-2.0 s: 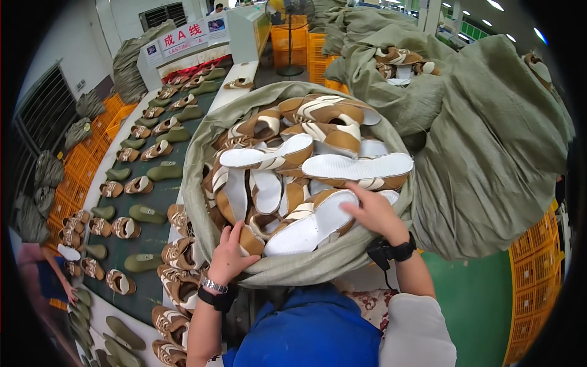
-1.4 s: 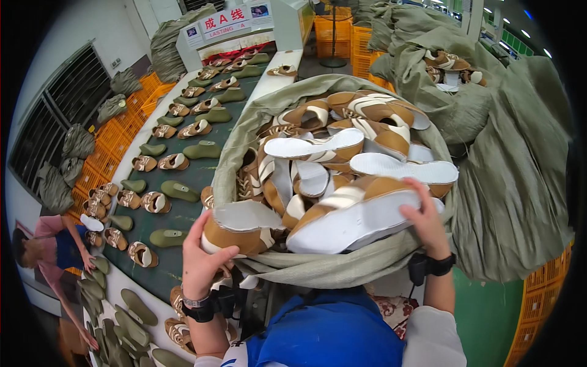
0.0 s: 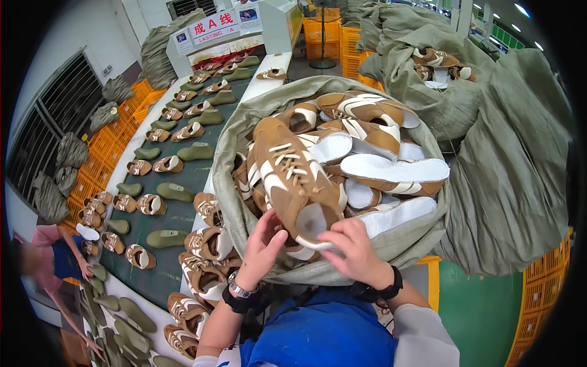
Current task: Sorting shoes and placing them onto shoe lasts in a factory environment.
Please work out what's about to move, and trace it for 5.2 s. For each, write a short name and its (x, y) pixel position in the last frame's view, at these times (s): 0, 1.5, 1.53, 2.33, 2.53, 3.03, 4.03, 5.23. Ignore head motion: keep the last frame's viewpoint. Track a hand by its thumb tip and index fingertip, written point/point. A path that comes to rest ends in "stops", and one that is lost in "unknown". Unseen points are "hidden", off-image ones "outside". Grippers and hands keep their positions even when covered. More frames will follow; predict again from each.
brown sneaker upper with white stripes: (273, 216) (164, 261) (174, 270) (191, 272) stops
brown sneaker upper with white stripes: (295, 182) (317, 184) (316, 184) (231, 243) (229, 249) (235, 245) (232, 248) (231, 252)
brown sneaker upper with white stripes: (360, 108) (360, 108) (360, 108) (360, 108) (361, 109) (348, 83) (293, 232) (293, 232)
brown sneaker upper with white stripes: (365, 137) (365, 137) (365, 137) (365, 137) (365, 137) (365, 137) (340, 95) (367, 132)
left hand: (289, 236)/(280, 217) (200, 289)/(189, 278) (201, 292)/(190, 282) (236, 272)/(232, 253) (233, 280)/(227, 258) (244, 280)/(236, 258) (237, 283)/(230, 262) (230, 288)/(223, 266)
right hand: (330, 249)/(324, 234) (342, 233)/(332, 218) (341, 233)/(331, 218) (341, 230)/(326, 214) (403, 125)/(397, 111) (377, 85)/(376, 82) (374, 86)/(375, 93) (414, 174)/(418, 159)

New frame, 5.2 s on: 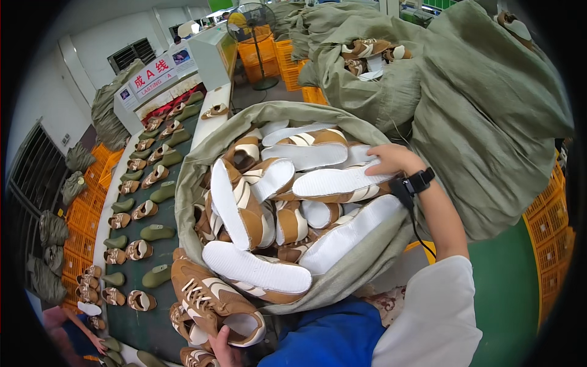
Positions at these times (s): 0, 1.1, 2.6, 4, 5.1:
brown sneaker upper with white stripes: (216, 298) (216, 298) (209, 267) (195, 295) (192, 297)
brown sneaker upper with white stripes: (341, 183) (313, 241) (313, 241) (313, 241) (318, 213)
brown sneaker upper with white stripes: hidden hidden (227, 294) (202, 324) (207, 331)
left hand: (224, 330)/(213, 312) (228, 331)/(222, 319) (237, 340)/(225, 302) (200, 351)/(189, 335) (212, 361)/(196, 344)
right hand: (367, 176)/(369, 158) (350, 169)/(360, 173) (285, 345)/(279, 346) (379, 198)/(395, 191) (356, 194)/(340, 160)

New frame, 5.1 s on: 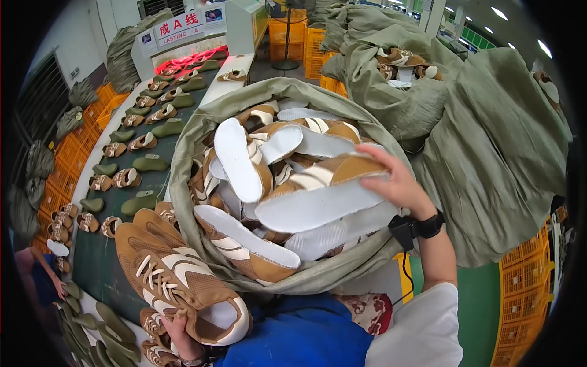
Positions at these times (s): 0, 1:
brown sneaker upper with white stripes: (321, 193) (278, 168)
brown sneaker upper with white stripes: (339, 234) (340, 248)
right hand: (363, 184)/(357, 149) (374, 239)/(372, 229)

